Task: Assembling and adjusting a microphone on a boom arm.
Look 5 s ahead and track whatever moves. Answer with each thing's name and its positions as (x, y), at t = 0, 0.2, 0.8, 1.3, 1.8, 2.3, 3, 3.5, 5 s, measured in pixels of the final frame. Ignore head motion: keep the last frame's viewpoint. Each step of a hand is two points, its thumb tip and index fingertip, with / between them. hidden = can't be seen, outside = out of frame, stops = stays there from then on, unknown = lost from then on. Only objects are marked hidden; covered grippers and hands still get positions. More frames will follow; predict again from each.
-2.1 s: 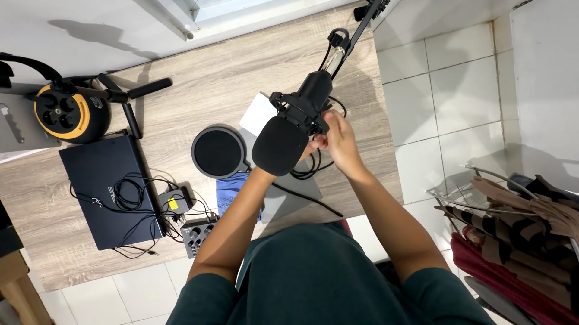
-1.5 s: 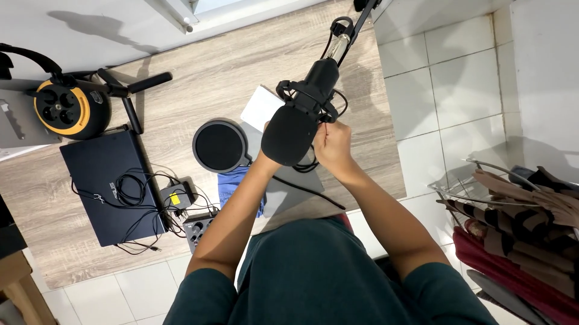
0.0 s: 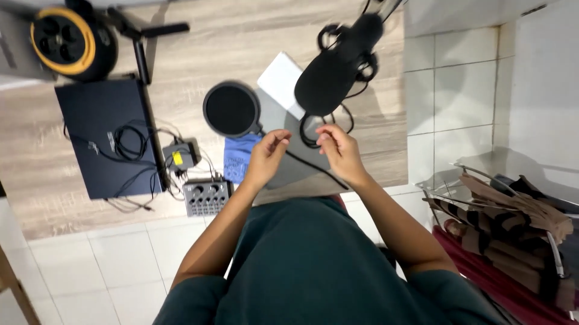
round black pop filter with gooseneck: (232, 109) (232, 109) (224, 93) (78, 102) (85, 139) (111, 144) (184, 164) (204, 164) (293, 22)
left hand: (285, 141)/(289, 135) (269, 146)/(270, 141) (276, 137)/(276, 134) (213, 139)/(224, 139) (208, 151)/(219, 146) (208, 153)/(219, 148) (229, 154)/(240, 151) (236, 151)/(248, 151) (335, 194)/(347, 170)
right hand: (323, 134)/(318, 132) (314, 158)/(317, 149) (318, 162)/(317, 158) (345, 155)/(331, 152) (336, 181)/(334, 168) (339, 184)/(340, 174) (346, 200)/(345, 192) (345, 208)/(343, 203) (349, 195)/(336, 154)

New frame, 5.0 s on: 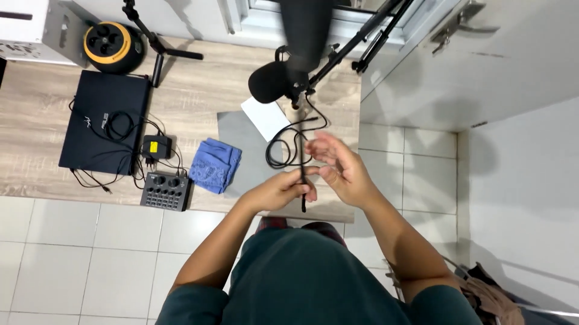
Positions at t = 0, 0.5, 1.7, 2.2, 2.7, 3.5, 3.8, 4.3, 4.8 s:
round black pop filter with gooseneck: (306, 36) (370, 29) (251, 190) (243, 136) (278, 161) (221, 128) (213, 119) (223, 113) (226, 84)
left hand: (308, 189)/(322, 170) (316, 174)/(319, 186) (321, 159)/(322, 158) (328, 160)/(326, 142) (243, 163)/(277, 157) (197, 146)/(219, 122) (202, 134)/(213, 118) (205, 125)/(217, 115) (206, 114)/(218, 101)
right hand: (319, 167)/(315, 136) (344, 116)/(335, 100) (298, 148)/(283, 139) (342, 123)/(335, 124) (375, 127)/(355, 130) (314, 70)/(291, 82) (311, 42)/(287, 54) (325, 18)/(306, 32) outside

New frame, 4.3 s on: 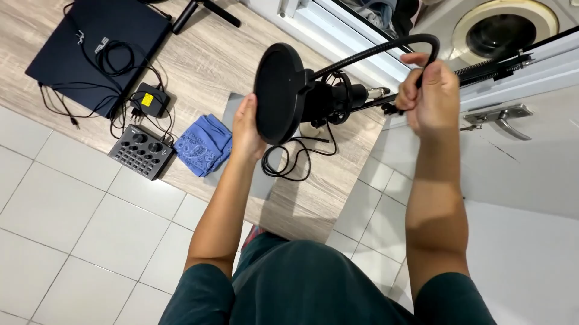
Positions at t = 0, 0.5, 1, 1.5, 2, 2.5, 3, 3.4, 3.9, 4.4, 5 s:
black microphone in shock mount: (324, 101) (324, 101) (324, 101) (353, 77) (379, 162) (390, 167) (389, 177) (399, 161) (392, 148) stops
round black pop filter with gooseneck: (280, 94) (296, 66) (289, 58) (292, 76) (315, 155) (303, 170) (309, 197) (321, 207) (314, 204) (314, 206) (305, 126)
black boom arm with springs: (470, 75) (470, 75) (470, 75) (470, 75) (553, 136) (552, 153) (541, 144) (518, 120) (501, 124) stops
left hand: (251, 96)/(267, 91) (258, 85)/(275, 77) (296, 106)/(295, 96) (337, 124)/(310, 113) (364, 200)/(353, 167) (361, 213)/(346, 168) (380, 220)/(357, 177) (395, 219)/(377, 174) (391, 170)/(400, 171) (413, 175)/(419, 163) (413, 164)/(423, 163)
right hand: (442, 61)/(408, 61) (450, 15)/(430, 16) (420, 30)/(407, 35) (422, 50)/(413, 56) (463, 125)/(449, 127) (447, 149)/(437, 151) (440, 145)/(431, 148) (435, 141)/(428, 145) (431, 137)/(422, 141) (431, 141)/(420, 143) (427, 147)/(420, 151)

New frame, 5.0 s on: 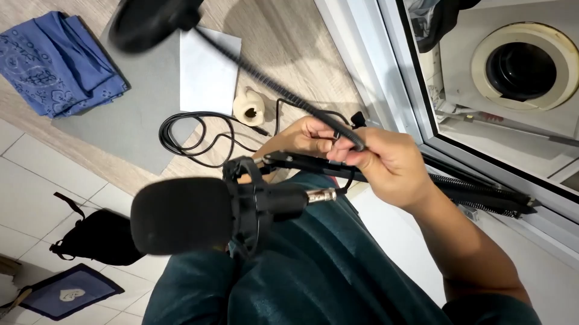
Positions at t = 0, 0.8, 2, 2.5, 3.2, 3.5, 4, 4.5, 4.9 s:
black microphone in shock mount: (222, 211) (226, 170) (223, 179) (136, 171) stops
round black pop filter with gooseneck: (152, 22) (132, 7) (381, 72) (391, 150) outside (28, 175) (85, 90) (91, 100) (111, 98)
black boom arm with springs: (440, 187) (458, 193) (465, 204) (368, 162) stops
left hand: (331, 145)/(348, 141) (332, 160)/(340, 133) (329, 155)/(336, 143) (293, 158)/(299, 152) (77, 293)/(82, 233) (123, 228)/(109, 207) (154, 142)/(145, 129) (158, 148)/(144, 142) (282, 176)/(280, 153)
right hand: (349, 152)/(341, 147) (377, 127)/(365, 126) (394, 156)/(380, 137) (404, 241)/(387, 211) (231, 226)/(216, 233) (223, 217)/(204, 222) (221, 152)/(208, 152) (221, 154)/(215, 152) (270, 228)/(269, 211)

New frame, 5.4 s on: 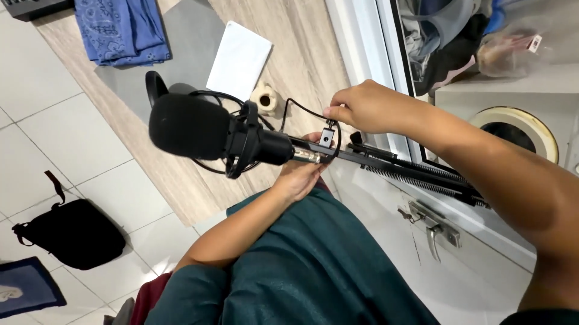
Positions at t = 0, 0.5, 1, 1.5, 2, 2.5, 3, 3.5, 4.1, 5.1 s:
black boom arm with springs: (403, 172) (393, 157) (389, 159) (390, 160) (390, 158) (390, 157) (391, 159) (392, 158) (393, 165) (395, 167)
left hand: (322, 157)/(320, 136) (318, 149)/(323, 138) (323, 158)/(324, 140) (328, 160)/(329, 140) (330, 161)/(330, 145) (330, 160)/(328, 143) (328, 162)/(327, 142) (326, 161)/(326, 141) (326, 166)/(329, 148) (326, 164)/(328, 161)
right hand: (325, 114)/(335, 114) (328, 124)/(336, 130) (336, 118)/(318, 108) (332, 125)/(339, 125) (348, 127)/(341, 126) (345, 122)/(338, 121) (332, 124)/(335, 123) (340, 128)/(338, 129) (341, 128)/(332, 134) (334, 130)/(333, 132)

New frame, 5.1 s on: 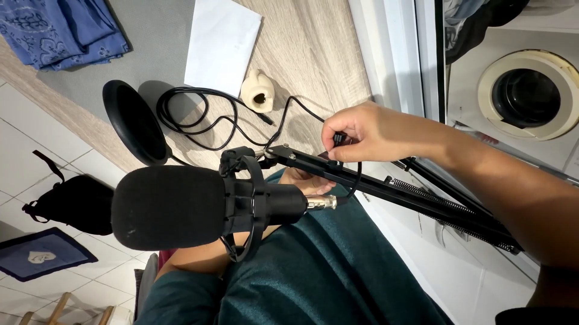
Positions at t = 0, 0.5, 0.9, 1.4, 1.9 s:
small black screw clamp: (337, 153) (338, 156) (340, 159) (340, 159) (342, 143)
left hand: (327, 179)/(330, 175) (326, 176)/(331, 157) (329, 175)/(330, 160) (331, 177)/(330, 163) (332, 179)/(335, 168)
right hand: (334, 158)/(333, 158) (340, 150)/(330, 154) (332, 140)/(324, 147) (317, 138)/(314, 142) (324, 118)/(319, 126)

